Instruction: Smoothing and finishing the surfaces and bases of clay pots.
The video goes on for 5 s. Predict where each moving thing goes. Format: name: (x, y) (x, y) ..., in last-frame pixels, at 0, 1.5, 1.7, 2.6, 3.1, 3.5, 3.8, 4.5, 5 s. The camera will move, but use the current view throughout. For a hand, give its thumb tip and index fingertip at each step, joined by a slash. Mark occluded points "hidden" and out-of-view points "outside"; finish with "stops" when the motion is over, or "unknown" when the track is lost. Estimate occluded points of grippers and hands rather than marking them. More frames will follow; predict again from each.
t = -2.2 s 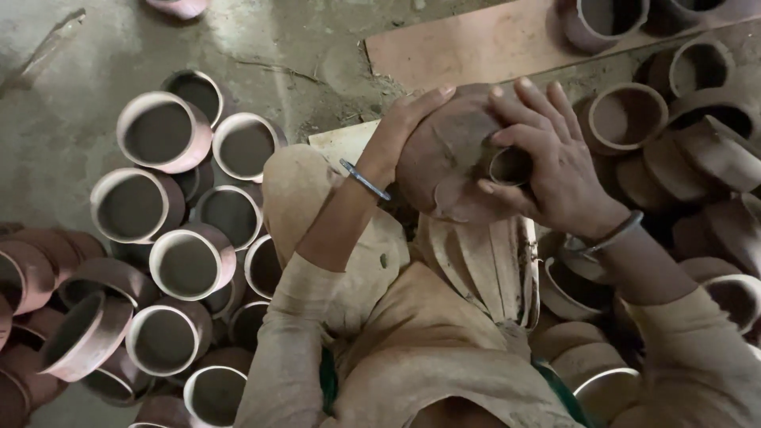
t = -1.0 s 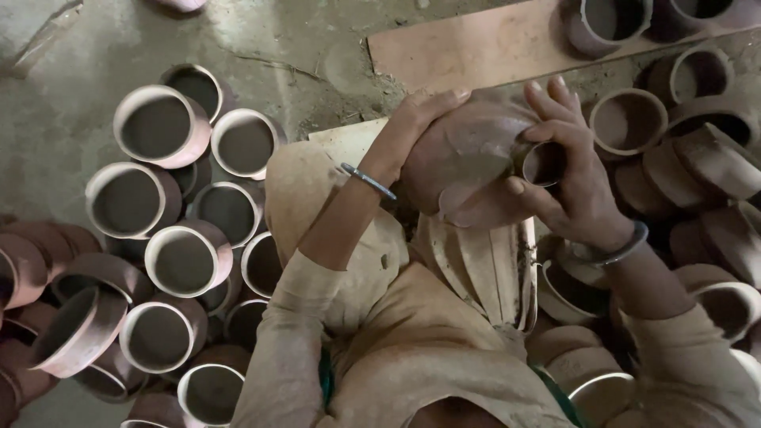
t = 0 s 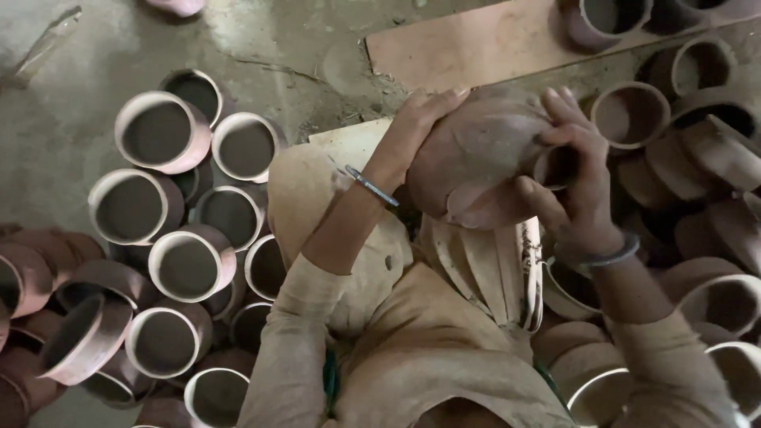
brown clay pot: (482, 160) (485, 159) (495, 154) (483, 159) (487, 155) (491, 155) (505, 162) (467, 133) (475, 140)
small ring-shaped scraper: (553, 165) (525, 146) (577, 194) (505, 157) (557, 173) (486, 175) (567, 90) (568, 152) (532, 159)
left hand: (458, 88)/(468, 109) (464, 91)/(483, 103) (459, 84)/(479, 105) (460, 97)/(475, 110) (461, 82)/(480, 100) (478, 80)/(489, 106) (494, 88)/(497, 106) (392, 107)/(422, 94) (447, 76)/(466, 86)
right hand: (527, 176)/(559, 130) (494, 172)/(510, 121) (545, 191)/(579, 162) (482, 183)/(493, 133) (529, 179)/(565, 140) (476, 187)/(488, 136) (576, 87)/(563, 73) (561, 151)/(586, 133) (501, 185)/(533, 124)

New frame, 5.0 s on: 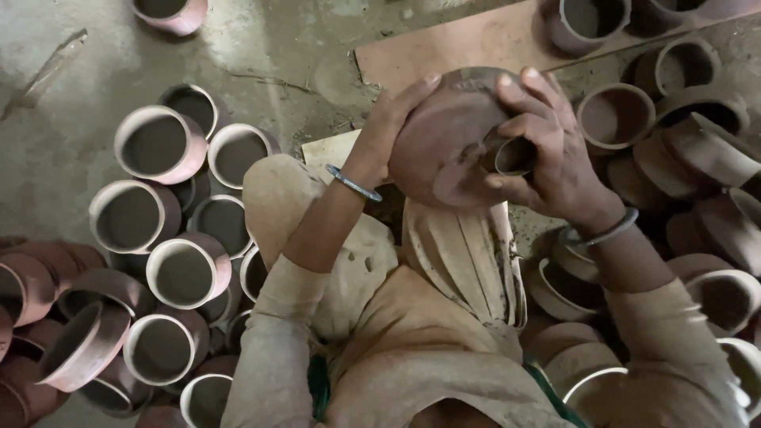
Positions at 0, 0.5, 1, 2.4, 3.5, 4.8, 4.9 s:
brown clay pot: (459, 139) (472, 140) (472, 135) (462, 134) (450, 97) (435, 81) (433, 77)
small ring-shaped scraper: (512, 155) (481, 152) (539, 173) (529, 153) (553, 59) (463, 112) (463, 135)
left hand: (427, 78)/(449, 87) (443, 73)/(472, 93) (442, 68)/(462, 79) (433, 68)/(448, 85) (383, 71)/(408, 65) (366, 69)/(394, 60) (361, 68)/(389, 59)
right hand: (484, 181)/(512, 121) (461, 182)/(462, 133) (511, 172)/(556, 145) (503, 153)/(538, 121) (534, 71)/(562, 32) (433, 127)/(478, 78) (441, 151)/(480, 97)

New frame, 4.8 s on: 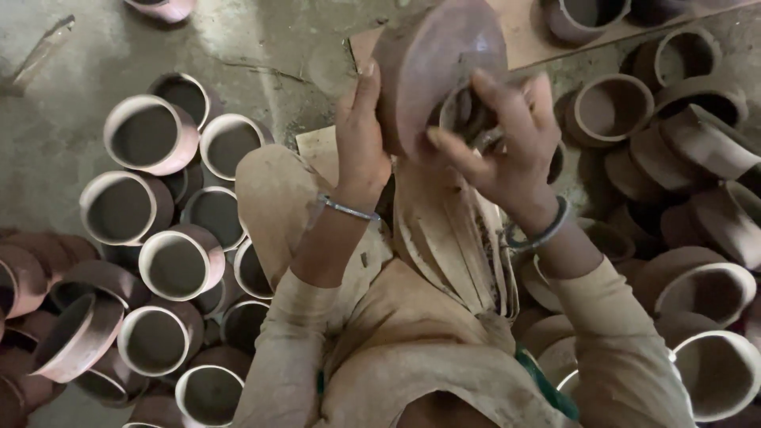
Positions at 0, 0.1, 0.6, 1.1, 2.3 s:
brown clay pot: (439, 81) (437, 77) (440, 90) (433, 96) (424, 97)
small ring-shaped scraper: (468, 113) (468, 136) (484, 99) (496, 92) (493, 112)
left hand: (369, 68)/(398, 59) (364, 67)/(392, 58) (364, 71)/(391, 64) (363, 89)/(389, 71) (349, 107)/(373, 62)
right hand: (438, 128)/(485, 79) (445, 152)/(486, 98) (464, 117)/(494, 51) (471, 122)/(496, 64) (466, 134)/(504, 79)

